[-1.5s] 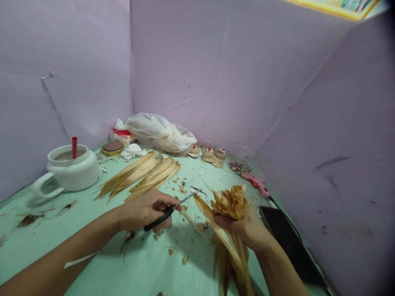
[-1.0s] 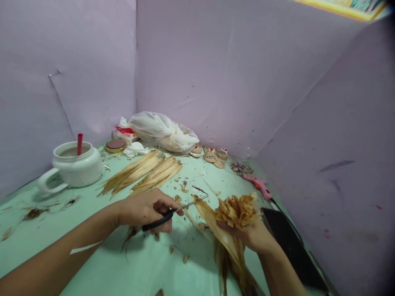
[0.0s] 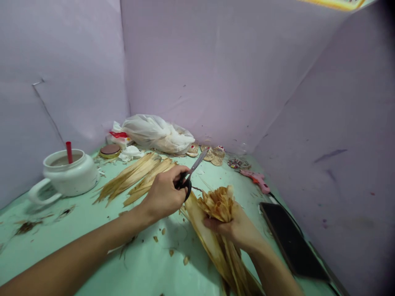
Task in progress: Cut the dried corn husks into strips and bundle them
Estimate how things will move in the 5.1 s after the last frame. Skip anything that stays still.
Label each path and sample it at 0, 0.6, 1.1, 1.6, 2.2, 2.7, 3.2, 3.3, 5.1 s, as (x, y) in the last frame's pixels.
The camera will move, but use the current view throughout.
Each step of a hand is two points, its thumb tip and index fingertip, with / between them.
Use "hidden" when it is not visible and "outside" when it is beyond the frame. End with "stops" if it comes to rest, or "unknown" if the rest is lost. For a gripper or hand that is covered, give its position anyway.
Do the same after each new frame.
black-handled scissors: (188, 176) (186, 175) (185, 177) (175, 204) (175, 208) (160, 193) (178, 184) (180, 183) (172, 207)
bundle of dried corn husks: (222, 234) (224, 235) (223, 233) (234, 226) (227, 233) (231, 233) (278, 236) (279, 240) (302, 255)
left hand: (186, 189)/(193, 176) (190, 188)/(189, 173) (190, 188)/(189, 171) (174, 213)/(181, 211) (168, 221)/(177, 222) (167, 196)/(171, 185) unknown
right hand: (205, 222)/(207, 214) (207, 222)/(206, 209) (204, 217)/(205, 208) (214, 207)/(220, 208) (208, 219)/(213, 222) (215, 225)/(212, 211) (286, 199)/(263, 189) (282, 204)/(272, 195) (296, 237)/(293, 231)

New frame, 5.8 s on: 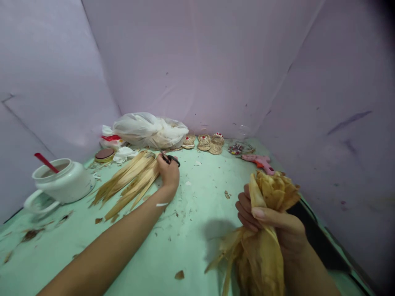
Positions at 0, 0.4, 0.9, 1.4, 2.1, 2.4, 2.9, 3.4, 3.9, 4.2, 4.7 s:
black-handled scissors: (169, 160) (129, 173) (144, 188) (123, 166) (150, 178) (145, 170) (183, 199) (162, 206) (169, 205) (167, 206) (165, 207)
bundle of dried corn husks: (264, 232) (240, 235) (229, 230) (225, 234) (198, 230) (199, 230) (196, 230) (218, 225) (216, 234) (204, 234) (202, 232)
left hand: (173, 158)/(167, 152) (131, 184)/(132, 170) (132, 196)/(136, 192) (118, 175)/(124, 171) (142, 185)/(147, 181) (147, 179)/(149, 170) (191, 215)/(188, 201) (165, 212)/(173, 208) (166, 220)/(177, 208) (167, 221)/(177, 210) (162, 217)/(173, 209)
right hand: (256, 210)/(255, 206) (232, 216)/(231, 208) (221, 215)/(219, 207) (212, 218)/(216, 221) (181, 209)/(186, 208) (181, 210)/(187, 209) (183, 199)/(186, 193) (208, 190)/(209, 193) (193, 198)/(189, 198) (199, 193)/(189, 204) (185, 211)/(188, 200)

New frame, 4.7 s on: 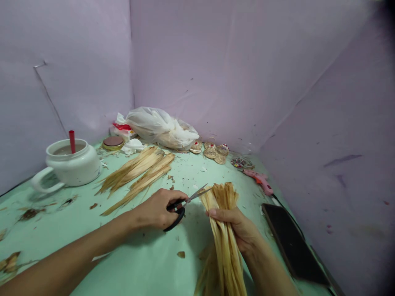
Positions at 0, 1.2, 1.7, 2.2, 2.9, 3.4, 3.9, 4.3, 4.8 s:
black-handled scissors: (182, 206) (155, 169) (156, 167) (172, 179) (192, 203) (174, 185) (204, 217) (156, 179) (182, 212)
bundle of dried corn husks: (224, 234) (231, 232) (227, 232) (220, 235) (223, 235) (223, 237) (222, 240) (232, 238) (230, 234)
long folded corn husk: hidden hidden hidden (163, 215) (210, 228) (213, 232) (216, 236) (221, 228) (215, 231)
short corn husk strip: hidden hidden hidden (172, 228) (169, 188) stops
left hand: (181, 216)/(189, 209) (149, 174)/(152, 171) (152, 172)/(154, 166) (180, 193)/(178, 178) (203, 219)/(195, 201) (182, 192)/(177, 187) (207, 233)/(210, 217) (168, 178)/(165, 175) (181, 226)/(189, 220)
right hand: (210, 213)/(206, 203) (219, 211)/(214, 197) (216, 209)/(218, 202) (209, 206)/(212, 203) (215, 203)/(215, 199) unknown

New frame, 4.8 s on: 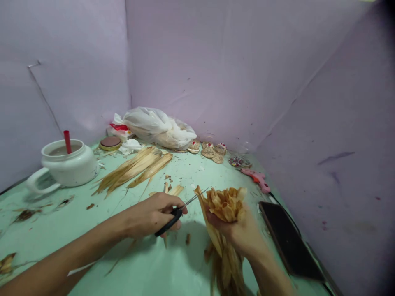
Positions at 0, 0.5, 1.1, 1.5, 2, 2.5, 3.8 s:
black-handled scissors: (178, 211) (177, 213) (178, 214) (178, 214) (159, 178) (169, 178) (183, 216)
bundle of dried corn husks: (226, 232) (227, 229) (227, 230) (226, 231) (236, 229) (234, 234) (225, 235)
short corn husk strip: (165, 189) (165, 189) (165, 189) (165, 189) (165, 189) (165, 209) (220, 217)
left hand: (177, 224)/(186, 219) (174, 227)/(185, 218) (173, 227)/(180, 221) (171, 234)/(183, 220) (163, 188)/(161, 179) (175, 191)/(173, 179) (192, 230)/(191, 224)
right hand: (207, 213)/(212, 215) (209, 210)/(210, 206) (207, 219)/(210, 215) (206, 219)/(209, 216) (237, 195)/(223, 192) (216, 207)/(217, 201) (214, 204)/(213, 199)

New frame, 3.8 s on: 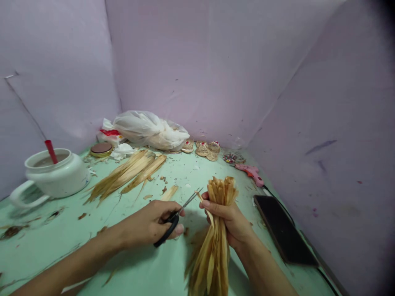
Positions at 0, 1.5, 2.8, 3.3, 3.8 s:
black-handled scissors: (175, 216) (166, 196) hidden (161, 192) (166, 193)
bundle of dried corn husks: (217, 232) (216, 233) (222, 233) (232, 231) (311, 235)
long tapered corn husk strip: (169, 194) (161, 224) (212, 225) (221, 215) hidden
left hand: (184, 230)/(184, 224) (175, 208)/(173, 192) unknown
right hand: (204, 202)/(205, 197) (203, 202)/(206, 199) (204, 213)/(211, 206) (215, 201)/(218, 195) (310, 196)/(300, 183)

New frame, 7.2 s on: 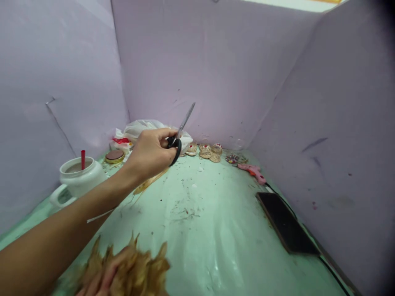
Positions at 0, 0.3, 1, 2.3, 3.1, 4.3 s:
black-handled scissors: (177, 140) (171, 154) (164, 172) (172, 187) (173, 185) (175, 203)
bundle of dried corn husks: hidden (205, 186) (207, 211) (214, 210) (202, 217) (225, 215)
wide pale corn husk: hidden hidden hidden (201, 202) (192, 222) (224, 207)

